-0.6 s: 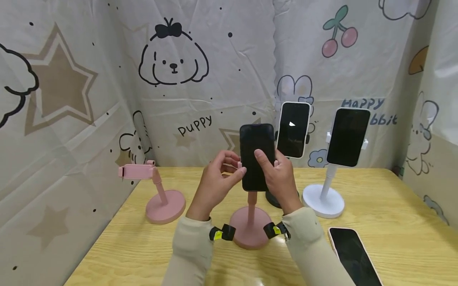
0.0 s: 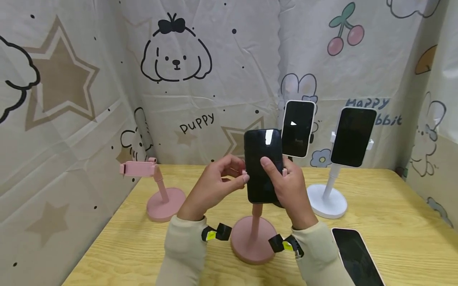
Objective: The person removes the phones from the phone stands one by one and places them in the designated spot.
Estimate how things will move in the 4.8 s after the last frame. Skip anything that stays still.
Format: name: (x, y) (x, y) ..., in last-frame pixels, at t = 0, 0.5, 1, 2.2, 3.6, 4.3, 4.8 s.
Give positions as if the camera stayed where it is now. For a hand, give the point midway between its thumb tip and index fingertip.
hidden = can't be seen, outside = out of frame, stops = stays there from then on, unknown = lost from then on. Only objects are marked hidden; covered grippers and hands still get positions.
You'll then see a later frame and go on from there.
black phone: (264, 166) (267, 168) (267, 168) (267, 169) (267, 180) (272, 177) (285, 174)
pink phone stand: (257, 213) (258, 214) (258, 215) (259, 214) (263, 222) (263, 221) (263, 215)
left hand: (242, 173) (245, 173) (245, 173) (244, 170) (251, 170) (252, 169) (255, 173)
right hand: (258, 157) (260, 155) (260, 155) (262, 157) (261, 167) (265, 161) (278, 156)

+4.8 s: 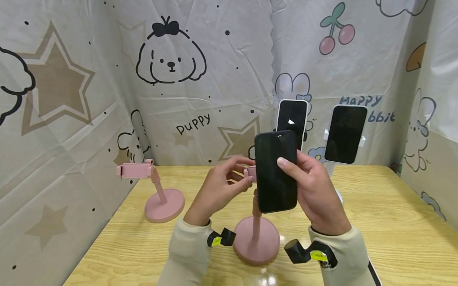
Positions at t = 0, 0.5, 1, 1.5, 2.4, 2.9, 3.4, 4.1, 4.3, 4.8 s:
black phone: (276, 172) (288, 169) (312, 166) (325, 181) (316, 238) (320, 247) (319, 250) stops
left hand: (249, 171) (249, 171) (249, 171) (250, 171) (250, 169) (250, 169) (250, 169) (251, 172) (254, 181) (255, 205)
right hand: (269, 155) (281, 154) (303, 152) (318, 158) (302, 211) (307, 223) stops

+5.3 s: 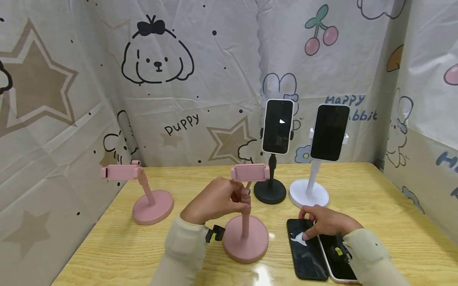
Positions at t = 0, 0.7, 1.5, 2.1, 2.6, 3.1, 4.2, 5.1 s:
pink phone stand: (245, 209) (244, 204) (195, 165) (179, 169) (183, 175) (186, 178) stops
left hand: (243, 203) (240, 196) (192, 155) (175, 159) (178, 164) (183, 167) stops

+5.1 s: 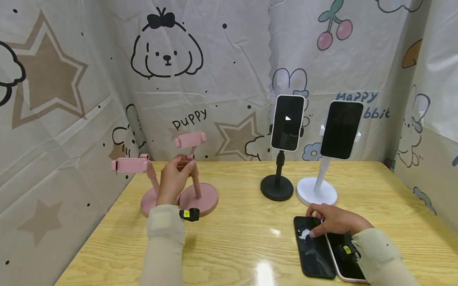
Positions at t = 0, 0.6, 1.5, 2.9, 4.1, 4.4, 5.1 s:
phone in white case: (288, 123) (288, 123) (287, 123) (284, 133) (260, 170) (255, 173) (256, 173)
black phone stand: (280, 164) (280, 164) (279, 164) (275, 174) (257, 217) (252, 221) (253, 221)
left hand: (191, 160) (191, 160) (191, 161) (186, 157) (243, 178) (237, 182) (235, 180)
right hand: (301, 223) (288, 164) (280, 137) (278, 143) (253, 181) (249, 185) (250, 160)

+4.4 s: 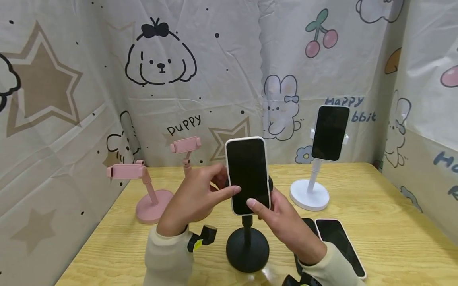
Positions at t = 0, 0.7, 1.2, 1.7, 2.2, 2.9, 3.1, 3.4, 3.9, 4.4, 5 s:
phone in white case: (248, 176) (250, 175) (251, 176) (253, 177) (253, 177) (253, 180) (254, 180) (254, 181) (253, 185) (253, 189) (255, 190)
black phone stand: (247, 222) (247, 222) (247, 222) (247, 223) (247, 223) (248, 226) (249, 226) (249, 227) (252, 232) (253, 234) (255, 236)
right hand: (243, 187) (243, 163) (245, 164) (246, 163) (247, 163) (247, 166) (247, 167) (247, 167) (245, 174) stops

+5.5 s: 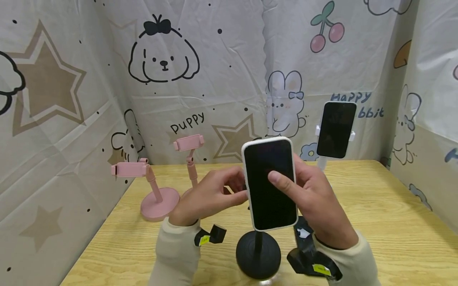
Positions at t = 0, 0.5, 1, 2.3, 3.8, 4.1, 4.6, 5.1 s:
phone in white case: (270, 184) (294, 169) (299, 166) (271, 187) (275, 212) (277, 220) (277, 225) (281, 227)
black phone stand: (258, 234) (249, 218) (220, 204) (132, 206) (126, 210) stops
left hand: (245, 188) (236, 182) (210, 165) (110, 162) (95, 163) (98, 157) (105, 154) (118, 152)
right hand: (263, 165) (286, 153) (291, 150) (260, 177) (266, 186) (269, 193) (268, 199) (273, 203)

